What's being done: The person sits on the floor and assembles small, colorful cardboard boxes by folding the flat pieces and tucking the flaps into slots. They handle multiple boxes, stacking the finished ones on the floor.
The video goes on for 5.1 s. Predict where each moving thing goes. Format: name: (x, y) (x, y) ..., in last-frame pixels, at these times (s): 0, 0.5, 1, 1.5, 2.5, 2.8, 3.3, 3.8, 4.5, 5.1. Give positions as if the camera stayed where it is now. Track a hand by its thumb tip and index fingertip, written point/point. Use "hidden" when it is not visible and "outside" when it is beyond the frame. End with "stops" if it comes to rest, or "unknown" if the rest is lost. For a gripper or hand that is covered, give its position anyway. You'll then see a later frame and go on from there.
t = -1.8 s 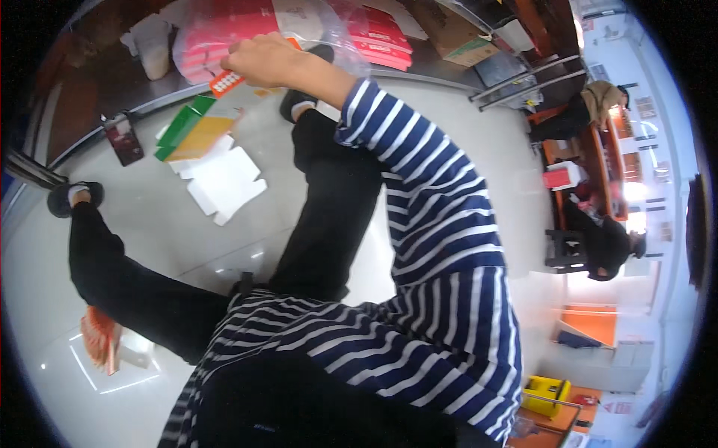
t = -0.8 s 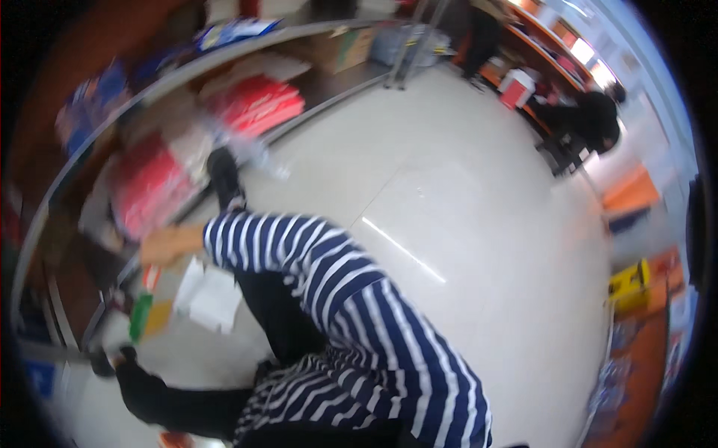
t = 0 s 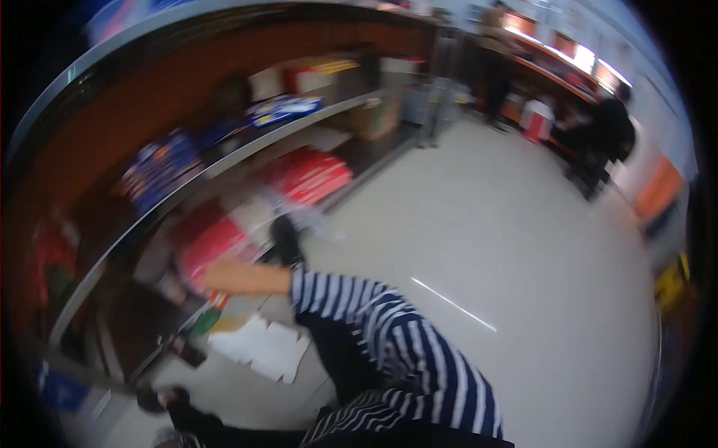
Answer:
colorful cardboard food box: (218, 314) (212, 349) (209, 339) (194, 337) (213, 342) (217, 352) (194, 327) (181, 320) (186, 317) (196, 321)
left hand: (209, 393)/(201, 383) (199, 425)/(190, 413) (215, 395)/(206, 381) (187, 316)/(186, 311) (197, 319)/(194, 311) (202, 321)/(195, 311) (199, 337)/(197, 336) (213, 338)/(213, 338) (218, 335)/(211, 331) (184, 325)/(175, 300)
right hand: (218, 288)/(214, 285) (211, 323)/(204, 319) (211, 311)/(193, 302) (205, 288)/(197, 267) (194, 285)/(192, 270) (208, 293)/(210, 292) (208, 316)/(198, 313) (224, 321)/(213, 329) (220, 333)/(211, 329) (200, 276)/(192, 241)

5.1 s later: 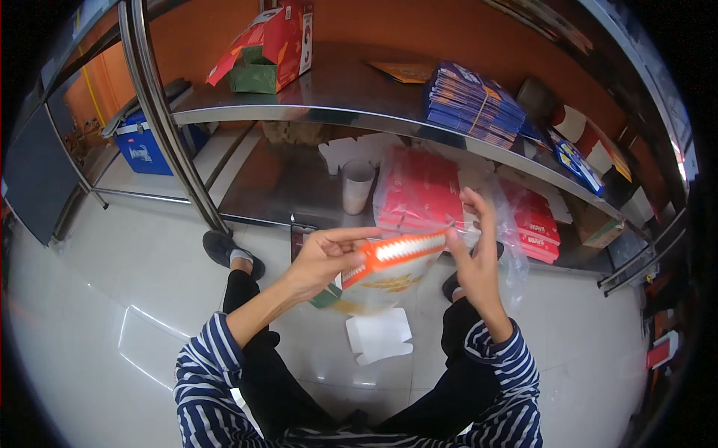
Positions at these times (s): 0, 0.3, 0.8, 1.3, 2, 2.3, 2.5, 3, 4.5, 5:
colorful cardboard food box: (384, 272) (393, 258) (378, 271) (409, 238) (408, 234) (386, 270) (375, 247) (395, 281) (357, 250) (393, 246)
left hand: (366, 262)/(377, 227) (340, 230)/(354, 205) (370, 254)/(373, 239) (372, 286)/(386, 267) (380, 308)/(381, 291) (371, 286)/(368, 278) (349, 242)/(350, 245) (379, 270)/(383, 256) (381, 309)/(381, 299) (351, 276)/(347, 262)
right hand: (440, 240)/(460, 200) (432, 241)/(430, 225) (408, 272)/(401, 262) (401, 279)/(397, 274) (389, 289)/(390, 281) (393, 278)/(408, 239) (429, 249)/(440, 220) (416, 271)/(415, 260) (388, 306)/(395, 269) (440, 247)/(440, 221)

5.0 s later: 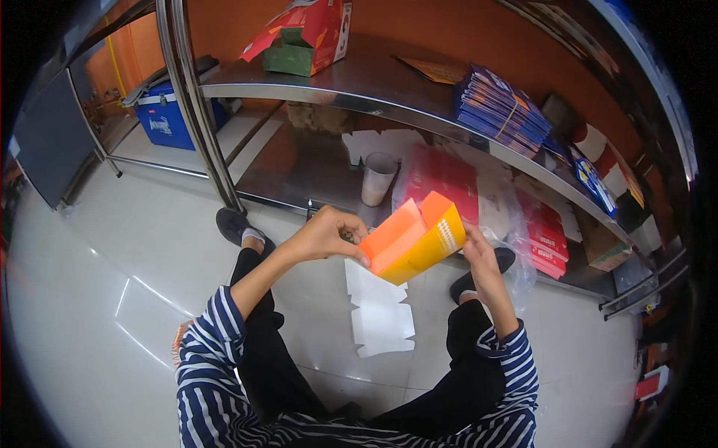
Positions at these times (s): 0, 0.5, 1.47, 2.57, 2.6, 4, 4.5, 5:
colorful cardboard food box: (411, 239) (414, 205) (403, 277) (420, 254) (419, 255) (428, 227) (422, 226) (421, 242)
left hand: (367, 264)/(364, 250) (364, 244)/(368, 202) (388, 273)/(393, 263) (396, 272)/(394, 268) (395, 273)/(394, 268) (395, 265)/(416, 243) (396, 277)/(416, 253) (401, 284)/(412, 247)
right hand: (457, 245)/(458, 219) (464, 232)/(459, 223) (416, 265)/(414, 256) (411, 281)/(406, 267) (410, 281)/(405, 267) (418, 263)/(420, 258) (415, 267)/(414, 260) (406, 273)/(411, 265)

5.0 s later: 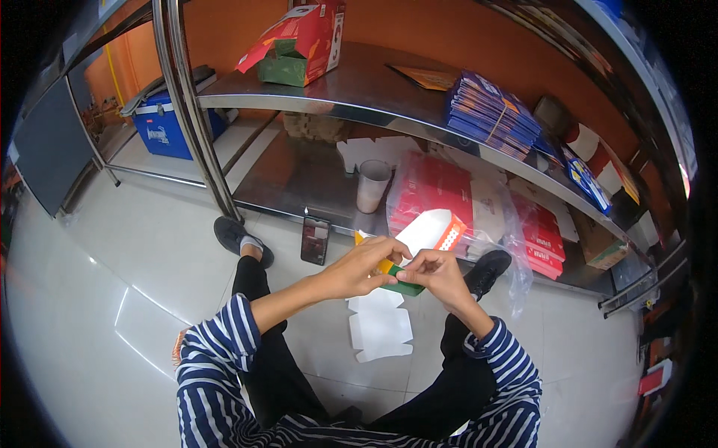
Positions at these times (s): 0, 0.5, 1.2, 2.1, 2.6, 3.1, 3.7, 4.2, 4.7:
colorful cardboard food box: (415, 246) (405, 252) (391, 257) (390, 216) (384, 227) (407, 282) (408, 283) (379, 290) (198, 286)
left hand: (396, 287)/(406, 251) (368, 247)/(372, 230) (392, 260)/(396, 249) (385, 267)/(399, 258) (385, 281)/(388, 269) (381, 333)/(386, 329) (388, 248)/(385, 222) (384, 238)/(376, 229) (178, 270)/(164, 241)
right hand: (402, 277)/(406, 269) (456, 247)/(450, 228) (416, 244)/(416, 240) (406, 269)/(402, 254) (428, 253)/(428, 242) (439, 238)/(425, 230) (440, 233)/(435, 224) (420, 246)/(421, 241) (257, 221)/(250, 204)

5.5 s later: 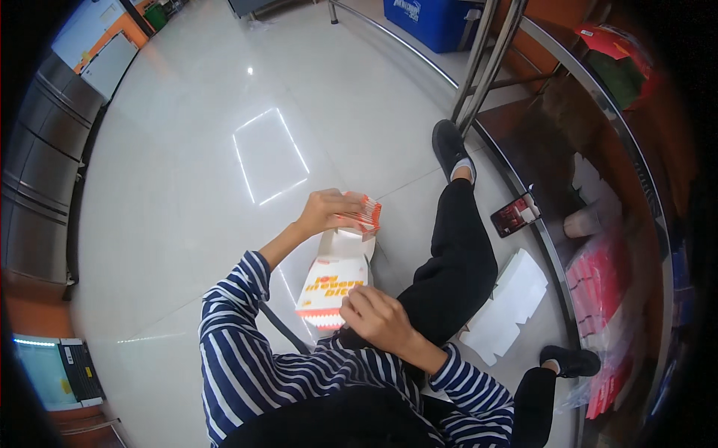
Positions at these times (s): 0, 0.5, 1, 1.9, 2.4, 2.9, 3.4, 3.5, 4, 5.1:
colorful cardboard food box: (334, 280) (339, 255) (350, 249) (359, 242) (362, 243) (384, 250) hidden hidden hidden hidden
colorful cardboard food box: (505, 307) (505, 307) (505, 307) (505, 307) (504, 306) (503, 308) (509, 310) (519, 317) (541, 354) (584, 302)
left hand: (356, 229)/(359, 209) (363, 223)/(360, 214) (345, 242)/(360, 209) (350, 228)/(356, 215) (350, 234)/(359, 216) (361, 251)/(370, 218) (510, 351)/(532, 334) (534, 337)/(561, 315) (554, 351)/(554, 339) (569, 337)/(577, 336)
right hand: (354, 313)/(353, 308) (362, 261)/(360, 251) (370, 247)/(370, 247) (516, 264)/(521, 276) (464, 352)/(481, 326) (472, 347)/(476, 340) (494, 341)/(499, 338) (522, 339)/(527, 335) (586, 349)/(591, 342) (581, 354)/(583, 333)

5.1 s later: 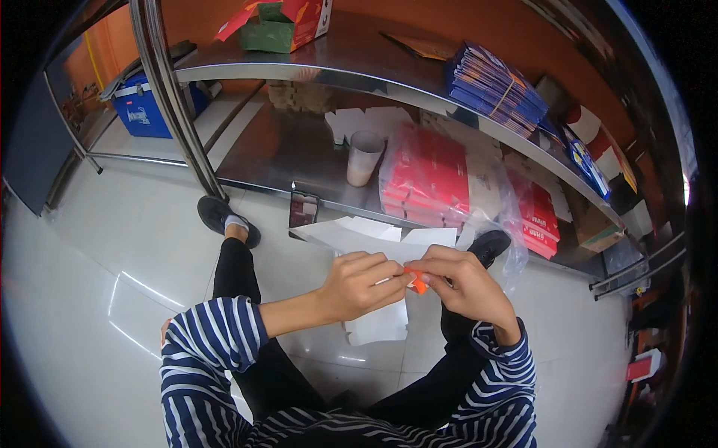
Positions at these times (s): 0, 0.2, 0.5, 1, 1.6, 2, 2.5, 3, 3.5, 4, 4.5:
colorful cardboard food box: (381, 246) (410, 275) (389, 250) (401, 258) (394, 272) (386, 257) (401, 236) (392, 232) (389, 237) (367, 247) (375, 235)
left hand: (400, 284)/(405, 278) (402, 288)/(406, 280) (400, 282)/(400, 277) (393, 260)/(402, 239) (374, 223)/(375, 204) (379, 236)/(385, 224) (378, 255)/(390, 241) (371, 255)/(386, 235) (371, 258)/(391, 214) (374, 262)/(382, 181) (379, 253)/(374, 229)
right hand: (431, 282)/(410, 267) (424, 293)/(404, 277) (415, 292)/(405, 266) (442, 239)/(452, 202) (409, 245)/(410, 234) (414, 247)/(417, 241) (403, 262)/(402, 256) (396, 251)/(394, 245) (392, 247)/(390, 239) (376, 257)/(376, 252) (388, 241)/(391, 233)

